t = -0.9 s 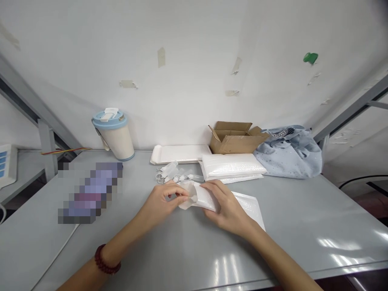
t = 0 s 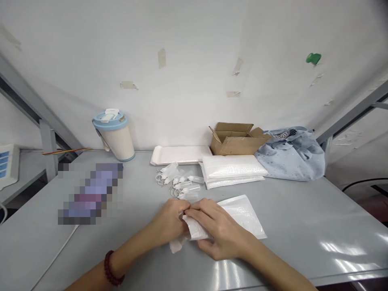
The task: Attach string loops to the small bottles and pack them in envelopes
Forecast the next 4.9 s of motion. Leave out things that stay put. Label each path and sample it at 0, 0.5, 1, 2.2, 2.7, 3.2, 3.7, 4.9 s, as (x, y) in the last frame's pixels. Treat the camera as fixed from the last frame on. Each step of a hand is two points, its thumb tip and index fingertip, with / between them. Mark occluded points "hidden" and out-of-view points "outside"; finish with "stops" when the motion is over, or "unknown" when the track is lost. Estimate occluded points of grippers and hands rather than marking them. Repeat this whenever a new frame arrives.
white bubble envelope: (219, 221) (210, 214) (212, 215) (213, 219) (213, 218) (213, 219) (219, 214) (247, 199)
left hand: (190, 219)/(187, 224) (179, 212)/(178, 210) (177, 205)/(177, 197) (174, 210)/(172, 202) (177, 206)/(177, 209) (178, 204)/(176, 207) (178, 206)/(183, 206) (221, 214)/(215, 228)
right hand: (203, 236)/(183, 213) (199, 225)/(185, 202) (186, 237)/(178, 214) (181, 244)/(174, 233) (184, 239)/(178, 234) (186, 239)/(179, 227) (198, 226)/(189, 217) (224, 188)/(220, 191)

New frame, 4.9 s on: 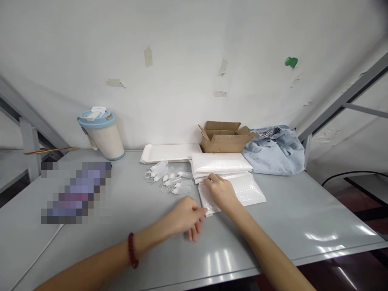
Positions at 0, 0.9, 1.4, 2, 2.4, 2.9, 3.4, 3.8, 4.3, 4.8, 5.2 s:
white bubble envelope: (232, 192) (229, 193) (225, 186) stops
white bubble envelope: (171, 152) (170, 148) (176, 184) (188, 189) (195, 210) (202, 209) (206, 200) (207, 200) (205, 206) (223, 189) (220, 193)
small clear bottle with string loop: hidden hidden hidden hidden hidden hidden (160, 174) (159, 174) (172, 196) hidden hidden
left hand: (208, 208)/(201, 221) (170, 146)/(170, 150) (164, 195)/(170, 192) (149, 173)/(151, 170) (168, 199)/(170, 203) (176, 202)/(170, 207) (152, 178)/(149, 179) (151, 182)/(149, 187) (165, 193)/(167, 198) (167, 188)/(171, 187) (170, 194)/(171, 198)
right hand: (212, 183)/(208, 186) (205, 182)/(206, 187) (180, 211)/(170, 208) (205, 197)/(196, 202) (179, 227)/(177, 206) (183, 223)/(177, 204) (195, 206)/(188, 191) (196, 203)/(189, 190) (191, 211)/(183, 198) (209, 190)/(205, 177) (205, 195)/(199, 181)

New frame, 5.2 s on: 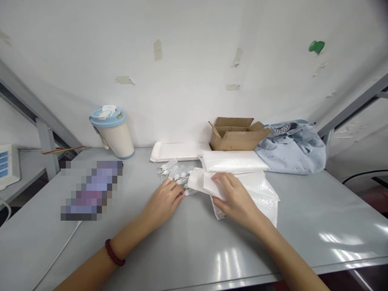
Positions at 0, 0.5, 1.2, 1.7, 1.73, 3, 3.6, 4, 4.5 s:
white bubble envelope: (235, 194) (233, 194) (224, 202) (224, 201) (225, 197) (220, 208) (221, 208) (220, 206) (215, 213)
small clear bottle with string loop: hidden (174, 184) (189, 197) hidden hidden hidden hidden hidden hidden
small clear bottle with string loop: hidden (175, 210) (175, 210) (175, 210) (175, 210) (184, 205) hidden hidden hidden
left hand: (182, 194)/(183, 198) (165, 178)/(165, 181) (185, 199)/(187, 203) (178, 193)/(183, 197) (175, 193)/(179, 197) (183, 202)/(182, 214) (184, 208)/(182, 225) (181, 195)/(179, 189) (190, 209)/(180, 212)
right hand: (218, 195)/(212, 181) (218, 196)/(210, 182) (212, 206)/(199, 192) (212, 204)/(200, 189) (213, 202)/(202, 187) (204, 212)/(192, 199) (205, 212)/(192, 198) (210, 211)/(195, 195) (201, 218)/(189, 203)

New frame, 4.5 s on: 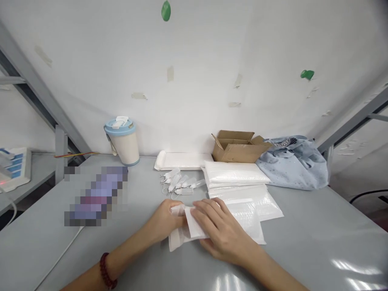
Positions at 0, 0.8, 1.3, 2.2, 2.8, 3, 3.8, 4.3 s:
white bubble envelope: (217, 224) (214, 210) (221, 210) (217, 204) (246, 203) (251, 208) stops
left hand: (192, 219)/(183, 221) (183, 196)/(182, 202) (185, 202)/(190, 207) (192, 210)/(184, 226) (224, 206)/(218, 215) (225, 209)/(216, 221) (187, 165)/(188, 167) (183, 156)/(185, 159)
right hand: (203, 229)/(191, 213) (200, 215)/(190, 200) (200, 216)/(190, 204) (215, 203)/(210, 198) (240, 184)/(237, 187) (235, 192)/(234, 193) (224, 193)/(234, 202) (220, 192)/(229, 203)

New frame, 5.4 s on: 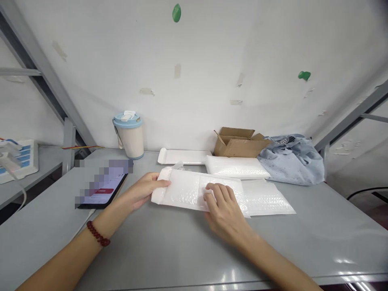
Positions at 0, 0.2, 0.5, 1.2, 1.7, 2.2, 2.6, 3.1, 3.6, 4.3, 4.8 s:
white bubble envelope: (199, 192) (210, 212) (219, 224) (220, 215) (225, 212) (220, 222) (220, 220) (223, 227) stops
small clear bottle with string loop: hidden hidden hidden hidden (178, 174) (175, 173) (189, 192) hidden hidden hidden hidden
small clear bottle with string loop: hidden hidden hidden hidden hidden hidden hidden hidden (168, 170) (186, 195) hidden
left hand: (174, 182)/(176, 181) (181, 203)/(184, 205) (190, 214)/(191, 218) (186, 190)/(182, 201) (168, 178)/(169, 179) (161, 170)/(165, 170) (179, 189)/(184, 189) (181, 187)/(188, 181) (162, 168)/(162, 166) (179, 190)/(182, 193) (183, 205)/(190, 216)
right hand: (214, 206)/(206, 202) (206, 230)/(199, 204) (204, 240)/(196, 210) (202, 222)/(196, 205) (210, 209)/(208, 195) (207, 216)/(203, 199) (206, 214)/(204, 197) (206, 224)/(200, 205) (206, 219)/(202, 202) (206, 219)/(201, 201) (205, 222)/(198, 204)

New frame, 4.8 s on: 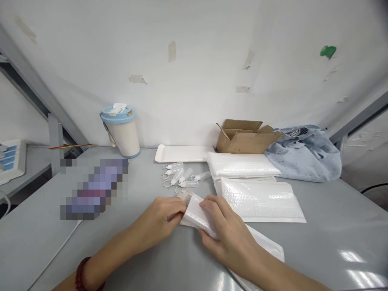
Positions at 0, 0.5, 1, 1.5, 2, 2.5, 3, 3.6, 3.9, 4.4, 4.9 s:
white bubble envelope: (230, 236) (228, 239) (226, 238) (228, 237) (227, 239) (228, 241) (227, 241) (227, 241) (227, 241) (226, 243) (221, 242)
small clear bottle with string loop: hidden hidden (172, 184) (184, 204) hidden hidden hidden hidden (180, 203) (179, 190) (177, 188)
left hand: (183, 210)/(191, 222) (173, 194)/(186, 189) (162, 174)/(162, 171) (180, 201)/(183, 207) (180, 210)/(185, 217) (189, 217)/(196, 217) (192, 215)/(193, 217) (192, 215)/(191, 216) (174, 192)/(172, 192) (170, 188)/(171, 190) (183, 214)/(183, 219)
right hand: (208, 229)/(199, 208) (207, 232)/(197, 212) (207, 230)/(199, 209) (205, 228)/(199, 207) (205, 231)/(197, 210) (204, 232)/(195, 211) (204, 233)/(196, 211) (204, 233)/(195, 211) (205, 233)/(197, 211) (204, 236)/(194, 215) (200, 230)/(202, 203)

